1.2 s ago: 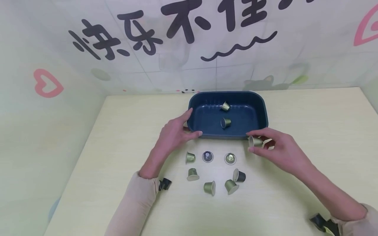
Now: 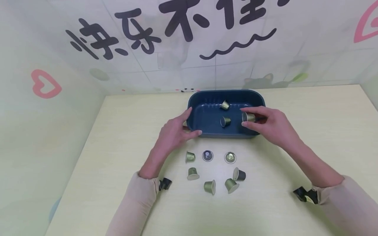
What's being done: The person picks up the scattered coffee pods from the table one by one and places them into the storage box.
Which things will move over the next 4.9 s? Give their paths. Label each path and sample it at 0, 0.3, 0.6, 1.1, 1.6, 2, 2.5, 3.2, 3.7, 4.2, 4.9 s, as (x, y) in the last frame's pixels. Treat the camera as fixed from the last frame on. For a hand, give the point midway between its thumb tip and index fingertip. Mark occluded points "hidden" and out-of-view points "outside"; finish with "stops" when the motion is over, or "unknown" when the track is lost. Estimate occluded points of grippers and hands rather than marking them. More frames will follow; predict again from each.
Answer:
green coffee pod: (248, 118) (245, 114) (242, 112) (240, 111) (235, 110) (234, 110) (231, 112) (228, 114) stops
right hand: (236, 117) (234, 114) (232, 112) (231, 111) (226, 109) (224, 109) (223, 111) (220, 114) (219, 115) (219, 115) (220, 111)

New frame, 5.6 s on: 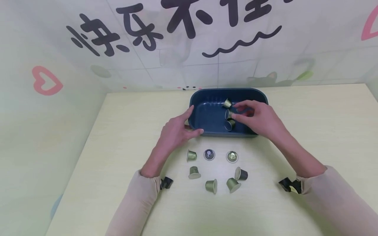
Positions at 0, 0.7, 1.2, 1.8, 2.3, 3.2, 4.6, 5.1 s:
right hand: (228, 112) (232, 120) (233, 128) (230, 139) (231, 145) (227, 153) (226, 155) (225, 151)

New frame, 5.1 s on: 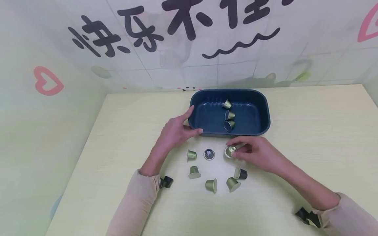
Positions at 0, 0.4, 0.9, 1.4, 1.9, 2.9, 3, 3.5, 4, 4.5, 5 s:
green coffee pod: (230, 152) (230, 151) (231, 150) (233, 142) (235, 136) (240, 122) (240, 120) (241, 115) (240, 113) (238, 113) (235, 114)
right hand: (225, 151) (225, 151) (225, 149) (227, 144) (230, 138) (234, 124) (235, 122) (235, 116) (234, 113) (233, 114) (231, 115)

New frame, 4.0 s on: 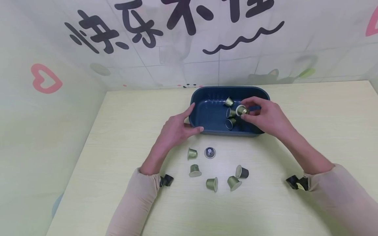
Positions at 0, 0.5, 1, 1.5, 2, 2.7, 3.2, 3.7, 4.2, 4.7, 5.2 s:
green coffee pod: (242, 111) (240, 111) (237, 112) stops
right hand: (236, 111) (235, 112) (233, 113) (230, 113) (229, 114) (229, 114) (229, 112) (227, 111) (229, 111) (232, 117) (236, 125)

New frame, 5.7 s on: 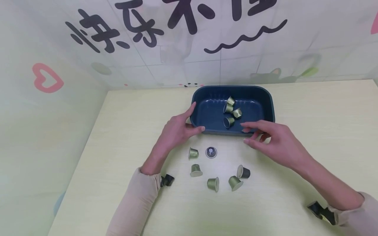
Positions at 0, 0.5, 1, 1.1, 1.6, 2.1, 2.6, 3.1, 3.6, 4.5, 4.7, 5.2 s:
black coffee pod: (243, 172) (243, 172) (243, 172) (243, 172) (243, 172) (244, 171) (243, 169) (242, 162) (243, 158) (247, 137) (245, 132) (243, 122)
right hand: (238, 134) (238, 144) (236, 157) (235, 159) (234, 164) (234, 169) (235, 169) (235, 163) (234, 158) (239, 136) (236, 131) (235, 121)

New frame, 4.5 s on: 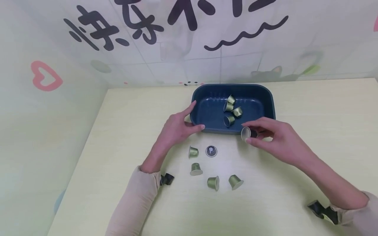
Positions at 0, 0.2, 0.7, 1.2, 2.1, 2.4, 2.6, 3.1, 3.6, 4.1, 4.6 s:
black coffee pod: (248, 134) (246, 130) (244, 119) (245, 113) (240, 110) (238, 113) stops
right hand: (240, 134) (237, 129) (235, 119) (237, 113) (232, 111) (230, 113) stops

